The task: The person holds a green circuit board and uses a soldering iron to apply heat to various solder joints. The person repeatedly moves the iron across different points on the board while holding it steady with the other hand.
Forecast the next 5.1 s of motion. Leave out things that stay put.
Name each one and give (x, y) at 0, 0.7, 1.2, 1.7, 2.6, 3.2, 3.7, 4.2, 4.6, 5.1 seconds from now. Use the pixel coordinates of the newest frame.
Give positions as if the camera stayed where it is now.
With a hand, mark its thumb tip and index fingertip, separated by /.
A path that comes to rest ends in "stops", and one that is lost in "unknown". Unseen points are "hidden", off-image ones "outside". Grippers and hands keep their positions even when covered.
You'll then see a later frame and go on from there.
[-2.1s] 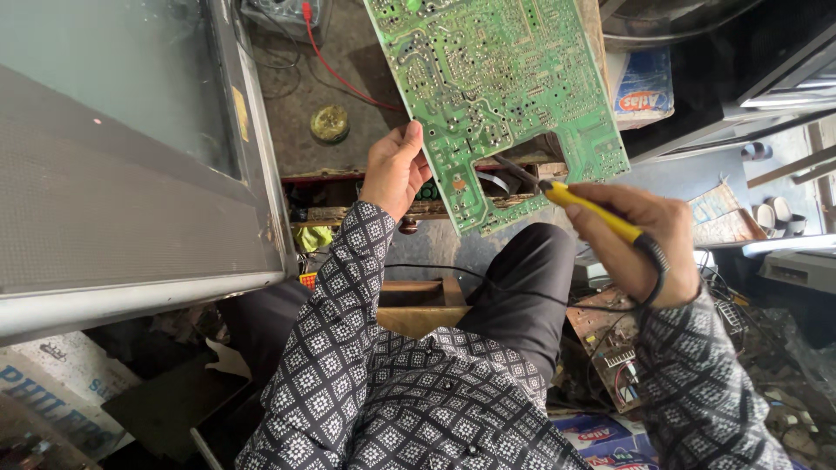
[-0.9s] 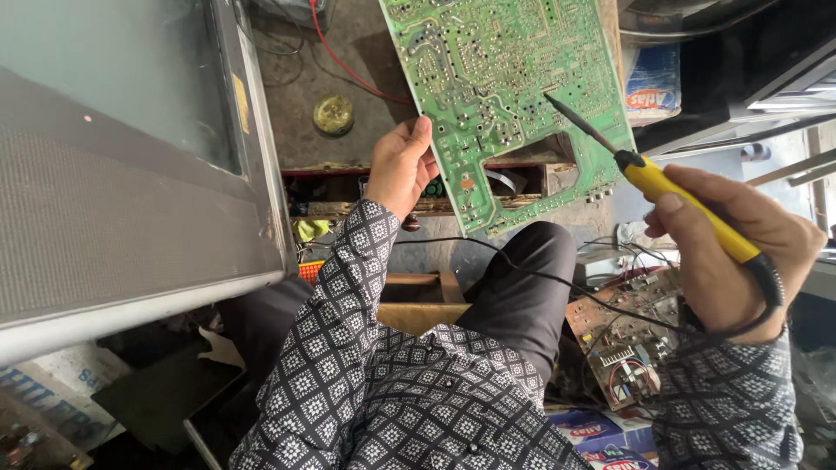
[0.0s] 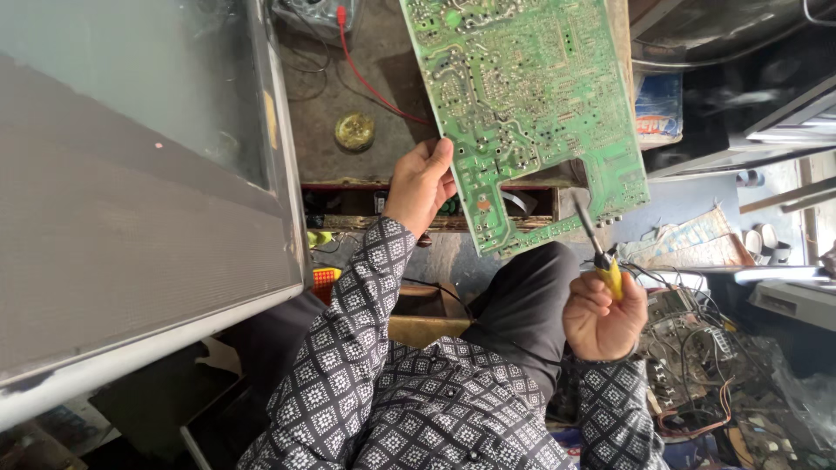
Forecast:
green circuit board: (525, 97) (534, 84) (533, 82) (529, 86) (515, 99) (516, 103) (505, 102) (508, 99) (516, 105) (519, 104)
yellow-handled soldering iron: (605, 264) (432, 152) (425, 151) (417, 158) (563, 228) (553, 233) (538, 236) (539, 236) (554, 228) (551, 230)
left hand: (446, 140)/(462, 143) (456, 154)/(472, 137) (465, 145)/(471, 150) (466, 146)/(465, 136) (437, 142)/(453, 146) (440, 145)/(450, 152) (429, 149)/(443, 151) (430, 146)/(443, 150) (435, 146)/(443, 153) (439, 146)/(449, 151)
right hand: (631, 273)/(608, 264) (429, 172)/(421, 137) (419, 167)/(413, 138) (413, 175)/(410, 145) (588, 245)/(579, 229) (566, 246)/(565, 228) (551, 249)/(549, 229) (552, 248)/(548, 229) (575, 239)/(562, 223) (570, 242)/(565, 225)

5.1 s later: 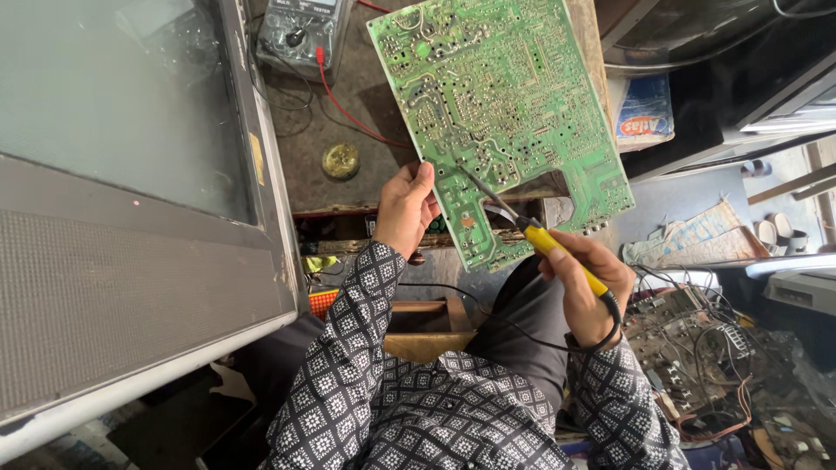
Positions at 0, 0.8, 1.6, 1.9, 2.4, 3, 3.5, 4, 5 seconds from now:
green circuit board: (500, 119) (499, 119) (500, 119) (500, 118) (499, 117) (500, 118) (499, 118) (501, 117) (492, 142)
yellow-handled soldering iron: (541, 239) (543, 236) (536, 246) (532, 249) (533, 245) (535, 243) (534, 243) (542, 237) (525, 274)
left hand: (426, 165)/(437, 169) (426, 165)/(438, 167) (427, 165)/(438, 169) (426, 164)/(438, 169) (426, 164)/(436, 167) (426, 163)/(438, 167) (427, 161)/(439, 166) (430, 162)/(439, 169) (420, 192)/(432, 187)
right hand: (560, 250)/(555, 234) (567, 247)/(553, 232) (551, 258)/(548, 240) (545, 263)/(544, 243) (550, 258)/(546, 241) (551, 255)/(547, 238) (550, 256)/(548, 239) (563, 249)/(554, 232) (541, 290)/(541, 269)

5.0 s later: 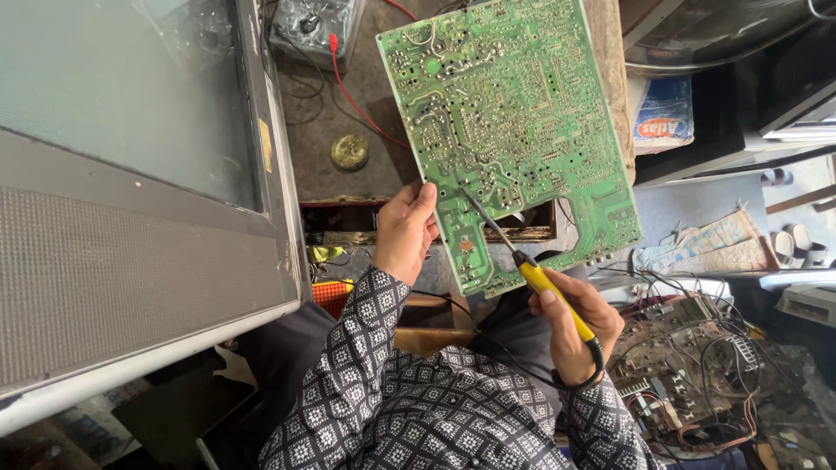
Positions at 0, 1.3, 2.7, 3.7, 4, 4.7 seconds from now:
yellow-handled soldering iron: (533, 274) (537, 265) (555, 257) (569, 259) (559, 261) (553, 267)
wooden tool drawer: (438, 232) (429, 258) (437, 263) stops
left hand: (430, 186)/(442, 182) (408, 269)/(408, 261) (436, 174)/(441, 190) (437, 172)/(457, 185) stops
right hand: (548, 292)/(549, 270) (553, 279)/(553, 260) (578, 272)/(566, 255) (592, 274)/(580, 255) (580, 275)/(571, 257) (573, 280)/(567, 262)

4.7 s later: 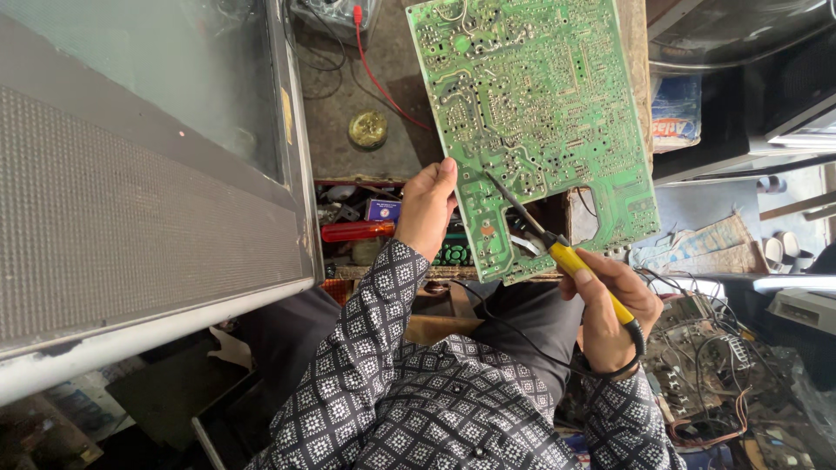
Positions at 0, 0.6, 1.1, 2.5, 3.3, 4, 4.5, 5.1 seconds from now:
yellow-handled soldering iron: (566, 257) (553, 265) (557, 262) (550, 268) (555, 263) stops
right hand: (585, 271)/(580, 253) (568, 282)/(568, 262) (576, 277)/(573, 261) (563, 285)/(566, 262) (571, 278)/(570, 259) (567, 283)/(567, 263) (572, 280)/(572, 261) (572, 277)/(571, 259)

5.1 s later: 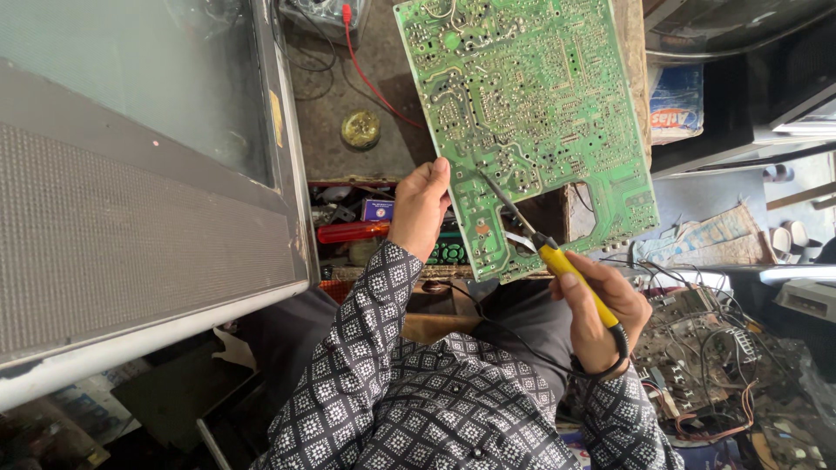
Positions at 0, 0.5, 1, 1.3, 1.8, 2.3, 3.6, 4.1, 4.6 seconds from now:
left hand: (442, 160)/(460, 174) (442, 159)/(457, 174) (441, 160)/(458, 175) (442, 161)/(457, 178) (442, 160)/(459, 175) (445, 160)/(441, 191) (454, 159)/(446, 189) stops
right hand: (570, 273)/(569, 254) (563, 277)/(565, 257) (560, 281)/(563, 260) (561, 280)/(564, 259) (569, 274)/(566, 256) (565, 272)/(564, 252) (553, 279)/(556, 260) (552, 281)/(556, 259) (559, 276)/(559, 257)

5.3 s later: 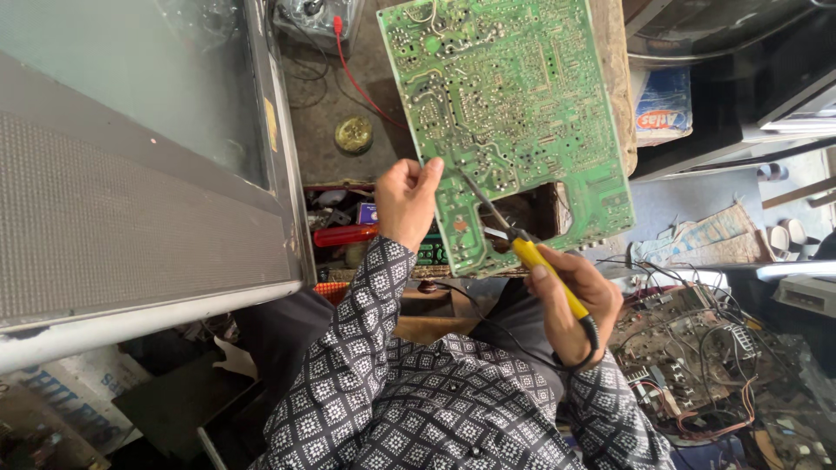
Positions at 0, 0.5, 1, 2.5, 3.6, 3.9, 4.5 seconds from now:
yellow-handled soldering iron: (529, 253) (599, 248) (697, 194) (526, 257) (517, 262) stops
left hand: (439, 161)/(431, 186) (422, 157)/(418, 184) (413, 159)/(405, 182) (422, 167)/(422, 190) stops
right hand: (542, 267)/(541, 249) (611, 254)/(610, 241) (695, 209)/(696, 202) (539, 271)/(542, 254) (529, 277)/(532, 255) (527, 278)/(531, 257) (522, 279)/(527, 258)

